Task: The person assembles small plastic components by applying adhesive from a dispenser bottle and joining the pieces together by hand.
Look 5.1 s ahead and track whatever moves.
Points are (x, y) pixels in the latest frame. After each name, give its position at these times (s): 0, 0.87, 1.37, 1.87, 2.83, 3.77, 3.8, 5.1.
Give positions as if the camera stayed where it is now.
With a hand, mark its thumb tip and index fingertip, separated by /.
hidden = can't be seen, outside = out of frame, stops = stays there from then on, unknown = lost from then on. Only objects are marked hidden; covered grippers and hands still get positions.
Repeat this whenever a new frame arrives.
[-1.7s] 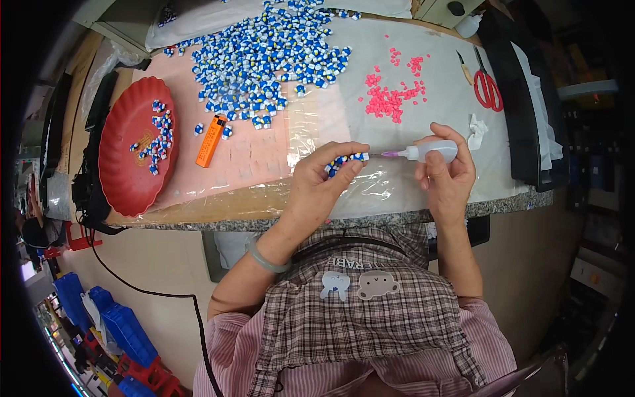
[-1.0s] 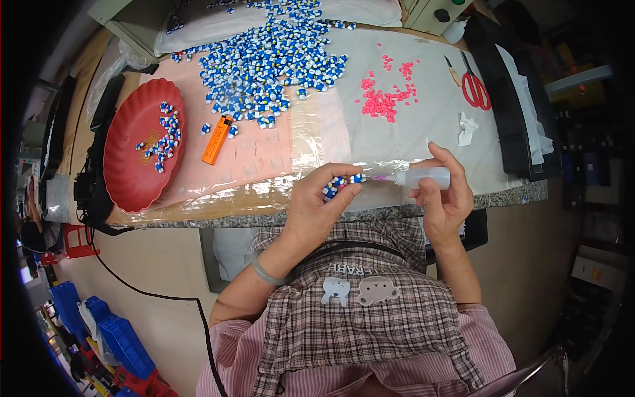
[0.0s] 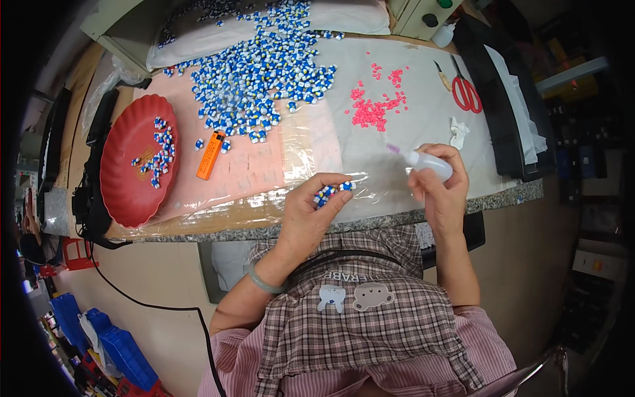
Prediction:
translucent glue bottle with purple nozzle: (429, 165) (394, 134) (391, 143) (389, 145) (390, 149) (378, 181) (378, 180) (446, 136)
handful of blue-and-white plastic pieces: (331, 192) (332, 191) (332, 191) (332, 192) (332, 194) (339, 196) (339, 196) (249, 152)
right hand: (422, 167)/(428, 145) (388, 135)/(391, 125) (387, 144)/(379, 132) (380, 148)/(382, 137) (383, 154)/(384, 144) (360, 193)/(363, 178) (360, 193)/(363, 177) (429, 136)/(430, 134)

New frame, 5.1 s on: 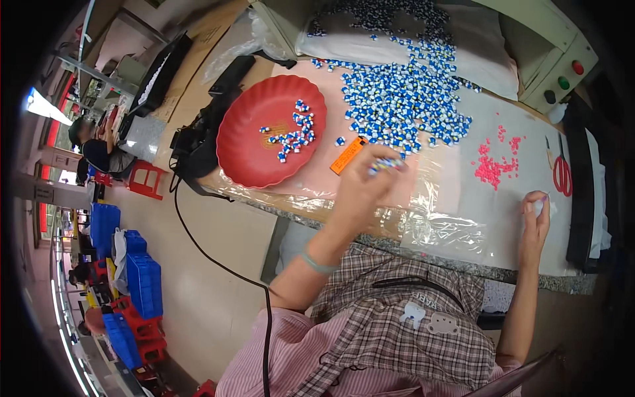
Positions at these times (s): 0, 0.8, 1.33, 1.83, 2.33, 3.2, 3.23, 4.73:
translucent glue bottle with purple nozzle: (539, 206) (529, 195) (528, 190) (527, 196) (525, 190) (522, 191) (521, 192) (525, 199)
left hand: (392, 169)/(395, 157) (409, 281)/(427, 277) (415, 279)/(425, 273) (441, 235)/(449, 226) (444, 237)/(450, 228) (400, 279)/(408, 266) (398, 275)/(405, 263) (437, 156)/(441, 148)
right hand: (526, 202)/(527, 200) (522, 190)/(518, 186) (521, 184)/(517, 179) (521, 188)/(518, 181) (518, 186)/(515, 179) (509, 187)/(513, 176) (509, 188)/(513, 176) (519, 199)/(522, 182)

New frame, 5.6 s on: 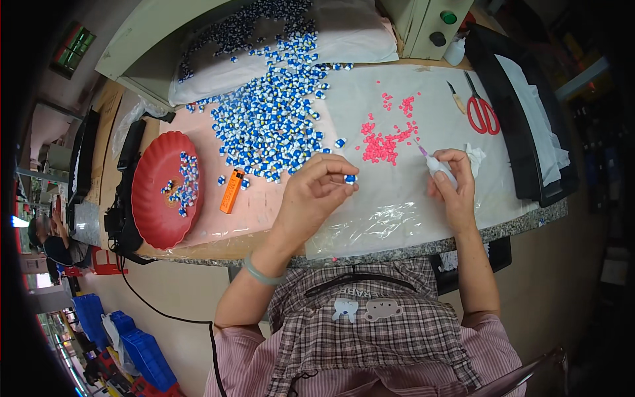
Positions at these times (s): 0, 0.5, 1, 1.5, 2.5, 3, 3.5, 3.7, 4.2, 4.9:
translucent glue bottle with purple nozzle: (440, 171) (421, 196) (420, 212) (415, 219) (429, 204) (420, 173) (405, 166) (405, 163) (394, 202) (392, 207)
small blue-and-white plastic piece: (350, 179) (357, 209) (363, 215) (364, 215) (363, 214) (366, 218) (367, 219) (366, 218) stops
left hand: (350, 187)/(352, 170) (353, 216)/(354, 199) (358, 222)/(363, 207) (360, 222)/(365, 207) (358, 220)/(364, 205) (361, 224)/(367, 209) (362, 225)/(369, 211) (362, 224)/(368, 210) (360, 222)/(359, 207) (360, 223)/(359, 211)
right hand: (435, 171)/(435, 159) (412, 201)/(421, 180) (418, 211)/(425, 180) (407, 221)/(421, 187) (426, 203)/(436, 172) (408, 174)/(411, 160) (404, 167)/(402, 155) (401, 165)/(401, 154) (372, 213)/(374, 210) (368, 216)/(371, 214)

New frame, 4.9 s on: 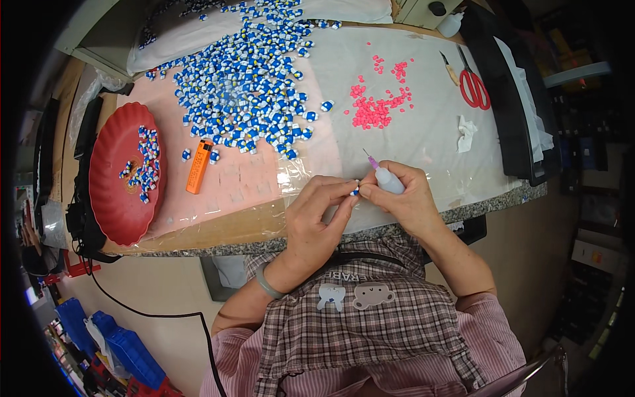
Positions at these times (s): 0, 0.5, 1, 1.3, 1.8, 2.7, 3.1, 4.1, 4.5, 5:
translucent glue bottle with purple nozzle: (388, 180) (390, 173) (389, 170) (403, 168) (417, 162) (420, 184) (418, 187) (411, 134) (393, 130) (414, 132)
small blue-and-white plastic piece: (354, 191) (351, 184) (334, 171) (332, 172) (329, 172) (329, 200) stops
small blue-and-white plastic piece: (326, 106) (326, 106) (326, 106) (329, 106) (350, 151) (356, 183) stops
left hand: (353, 197)/(352, 183) (348, 193)/(348, 178) (342, 178)/(345, 160) (326, 117)/(331, 102) (341, 145)/(354, 144) (358, 194)/(357, 177) stops
right hand: (361, 189)/(364, 187) (361, 185)/(368, 179) (363, 179)/(373, 171) (379, 174)/(386, 170) (417, 163)/(414, 151) (408, 188)/(426, 155) (406, 191)/(425, 156) (398, 133)/(403, 123) (386, 131)/(389, 119) (390, 139)/(394, 139)

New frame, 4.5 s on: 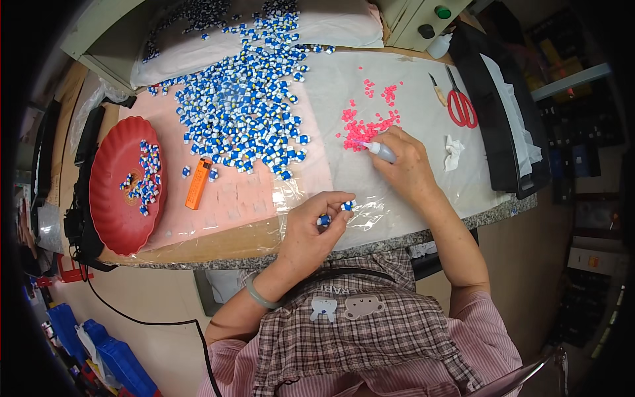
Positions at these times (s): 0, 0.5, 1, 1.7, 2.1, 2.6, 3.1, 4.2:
translucent glue bottle with purple nozzle: (382, 152) (401, 154) (396, 186) (393, 188) (400, 185) (405, 186) (401, 207) (380, 182)
small blue-and-white plastic piece: (323, 220) (323, 220) (323, 220) hidden hidden (327, 188) hidden hidden
small blue-and-white plastic piece: (348, 205) (348, 205) (349, 204) (341, 172) (346, 162) (337, 159) (311, 181) (308, 195)
left hand: (344, 214)/(348, 198) (344, 214)/(348, 197) (346, 212)/(351, 197) (339, 176)/(348, 164) (342, 165)/(352, 154) (327, 161)/(347, 149) (297, 186)/(316, 170) (300, 198)/(313, 185)
right hand: (375, 152)/(378, 142) (379, 161)/(382, 160) (372, 195)/(375, 190) (372, 194)/(374, 188) (379, 189)/(380, 182) (381, 188)/(384, 181) (388, 208)/(387, 199) (376, 187)/(366, 176)

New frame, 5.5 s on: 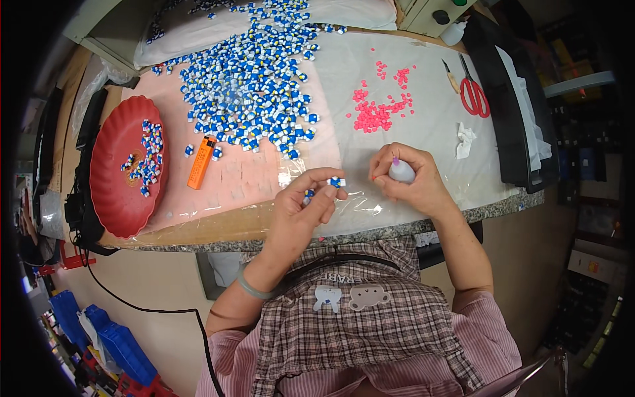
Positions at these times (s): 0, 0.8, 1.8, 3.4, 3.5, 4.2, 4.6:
translucent glue bottle with purple nozzle: (401, 171) (380, 184) (432, 142) (460, 171) stops
small blue-and-white plastic piece: (336, 182) (353, 195) hidden hidden hidden hidden hidden
left hand: (330, 186)/(338, 171) (350, 201)/(357, 186) (208, 175)/(231, 133) unknown
right hand: (377, 181)/(381, 175) (359, 196)/(364, 180) (410, 143)/(412, 134) unknown

